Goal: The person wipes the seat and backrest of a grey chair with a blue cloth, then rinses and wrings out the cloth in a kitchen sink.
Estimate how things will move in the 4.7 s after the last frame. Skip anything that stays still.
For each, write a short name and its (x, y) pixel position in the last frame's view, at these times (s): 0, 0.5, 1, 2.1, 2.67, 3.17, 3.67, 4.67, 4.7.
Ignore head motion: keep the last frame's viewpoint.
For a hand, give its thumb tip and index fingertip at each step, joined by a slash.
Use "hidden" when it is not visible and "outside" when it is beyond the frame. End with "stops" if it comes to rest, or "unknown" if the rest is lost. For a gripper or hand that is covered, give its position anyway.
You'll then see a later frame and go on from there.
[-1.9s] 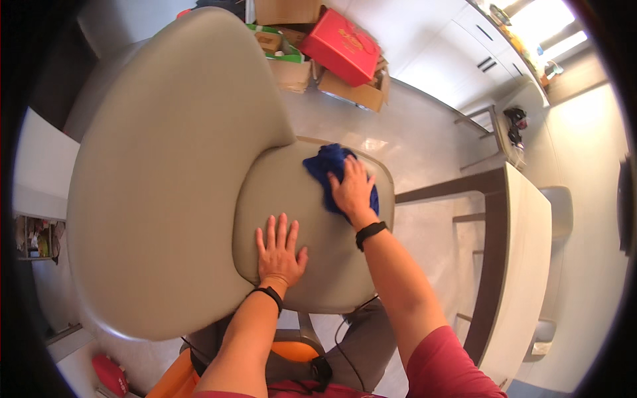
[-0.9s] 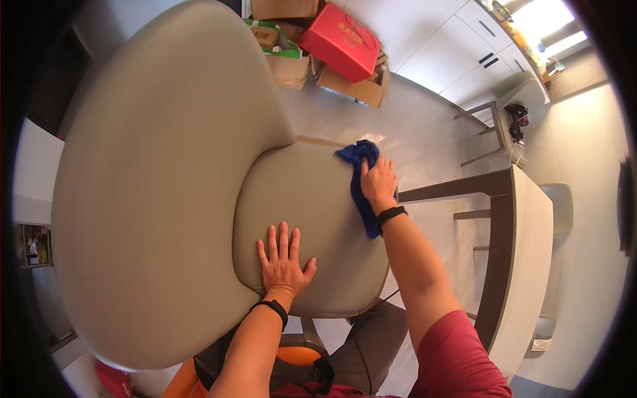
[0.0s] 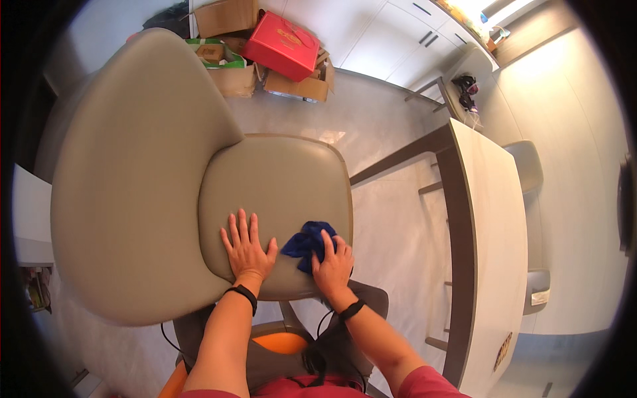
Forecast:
blue cloth: (310, 243) (324, 162) (315, 245) (284, 179) (290, 246) (254, 205) (234, 207) (213, 195) (211, 204)
left hand: (270, 239)/(251, 212) (271, 251)/(252, 222) (268, 238)/(250, 212) (274, 245)/(254, 216) (294, 81)/(279, 76) (197, 43)/(189, 38) (211, 38)/(195, 29) (207, 50)/(188, 36) (207, 50)/(188, 36)
right hand: (314, 253)/(324, 230) (323, 142)/(334, 139) (316, 253)/(331, 240) (284, 189)/(292, 169) (286, 266)/(297, 238) (259, 219)/(259, 194) (236, 223)/(239, 207) (213, 206)/(214, 192) (210, 219)/(210, 205)

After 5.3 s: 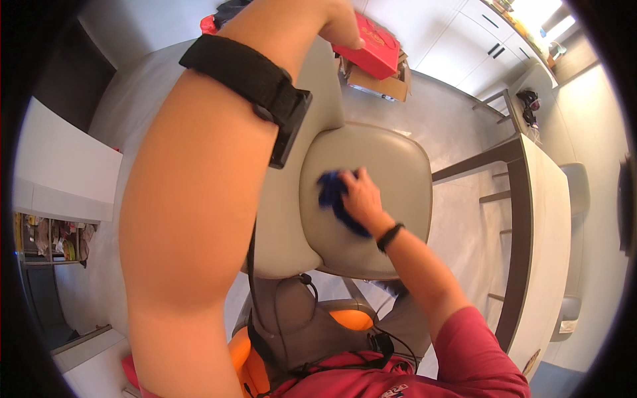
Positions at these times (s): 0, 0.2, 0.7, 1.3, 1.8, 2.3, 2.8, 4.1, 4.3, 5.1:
blue cloth: (334, 195) (336, 151) (351, 254) (240, 191) (244, 124) (298, 215) (314, 18) (282, 104) (286, 185) (413, 264)
grey padded chair: (304, 194) (304, 194) (304, 194) (304, 194) (304, 194) (304, 194) (304, 194) (304, 194) (304, 194) (395, 168)
right hand: (345, 191)/(342, 175) (335, 136)/(344, 127) (358, 271)/(353, 252) (246, 208)/(262, 168) (233, 138)/(259, 98) (300, 193)/(305, 187) (327, 12)/(337, 15) (284, 116)/(295, 115) (286, 179)/(295, 179) (423, 254)/(409, 254)

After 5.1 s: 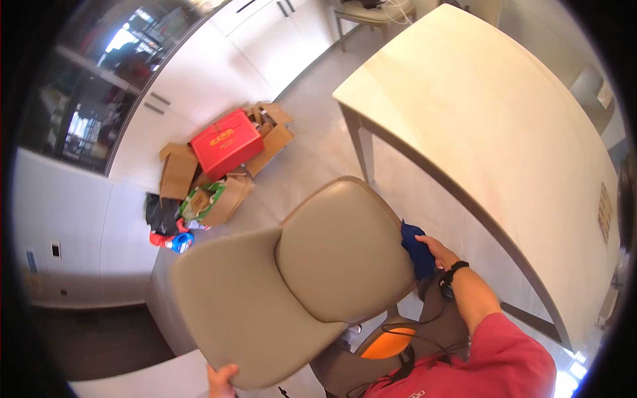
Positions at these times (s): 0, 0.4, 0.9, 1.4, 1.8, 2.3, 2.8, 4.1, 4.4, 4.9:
blue cloth: (416, 250) (453, 255) (464, 290) (379, 345) (359, 314) (364, 325) (361, 320) outside outside outside
grey padded chair: (289, 274) (337, 254) (380, 265) (380, 265) (380, 265) (380, 265) (380, 265) hidden hidden hidden
orange chair: (388, 343) (388, 343) (388, 343) (388, 343) outside outside (449, 370) hidden hidden hidden
left hand: (232, 366)/(228, 349) (297, 359)/(292, 343) (303, 321)/(310, 268) (351, 337)/(380, 340) (330, 308)/(358, 308) (331, 315)/(357, 321) (326, 308)/(354, 313) outside outside outside
right hand: (415, 237)/(408, 244) (462, 247)/(469, 233) (470, 280)/(475, 272) outside outside outside outside outside outside outside

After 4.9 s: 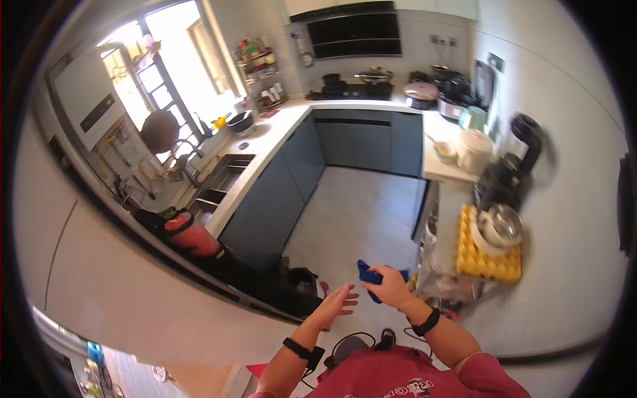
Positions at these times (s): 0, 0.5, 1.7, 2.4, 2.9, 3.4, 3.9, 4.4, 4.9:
blue cloth: (372, 279) (290, 203) (218, 188) (212, 189) (207, 199) (206, 187) (211, 205) (207, 198) (217, 203)
metal gooseneck faucet: (185, 157) (185, 157) (185, 157) (174, 154) stops
left hand: (348, 285)/(354, 288) (279, 204)/(291, 197) (214, 188)/(221, 188) (206, 191)/(211, 189) (198, 201)/(204, 198) (195, 197)/(203, 191) (203, 207)/(207, 202) (199, 199)/(209, 197) (207, 206)/(212, 209)
right hand: (362, 284)/(369, 272) (291, 206)/(291, 197) (190, 177)/(184, 179) (194, 169)/(189, 171) (198, 190)/(201, 188) (200, 197)/(200, 196) (199, 201)/(202, 202) (200, 195)/(202, 194) (208, 200)/(211, 199)

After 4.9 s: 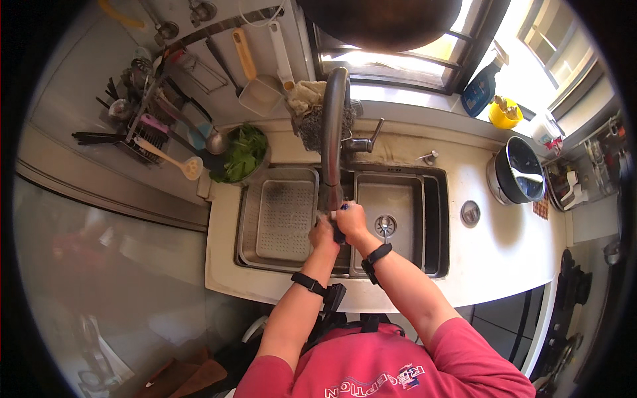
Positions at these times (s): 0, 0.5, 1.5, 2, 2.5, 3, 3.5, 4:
blue cloth: (338, 229) (327, 226) (320, 232) (331, 222) (373, 253) (360, 240) (335, 222) outside
left hand: (324, 210)/(328, 212) (318, 208)/(333, 206) (307, 219)/(317, 218) (319, 217)/(317, 211) (365, 247)/(362, 239) (382, 259)/(381, 256) (323, 227)/(310, 226) outside
right hand: (332, 211)/(339, 212) (321, 211)/(333, 202) (351, 172)/(361, 136) (334, 208)/(340, 193) (348, 242)/(341, 242) (349, 239)/(350, 243) (369, 184)/(361, 173) (295, 344)/(289, 335)

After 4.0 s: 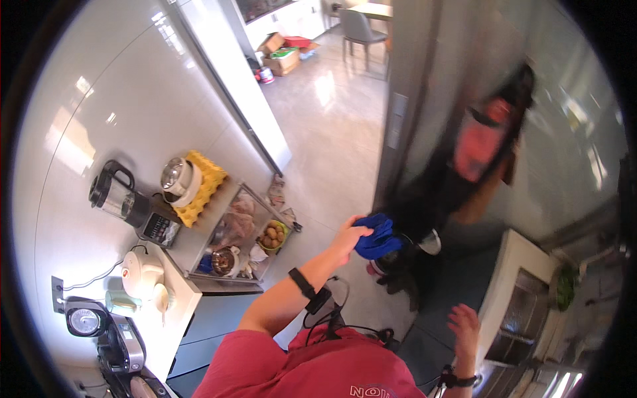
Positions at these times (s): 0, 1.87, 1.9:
blue cloth: (377, 236) (338, 66) (345, 65)
left hand: (371, 230)/(370, 219) (339, 67)/(339, 69) (344, 66)/(344, 69)
right hand: (462, 313)/(461, 305) (430, 178)/(429, 176) (428, 184)/(428, 180)

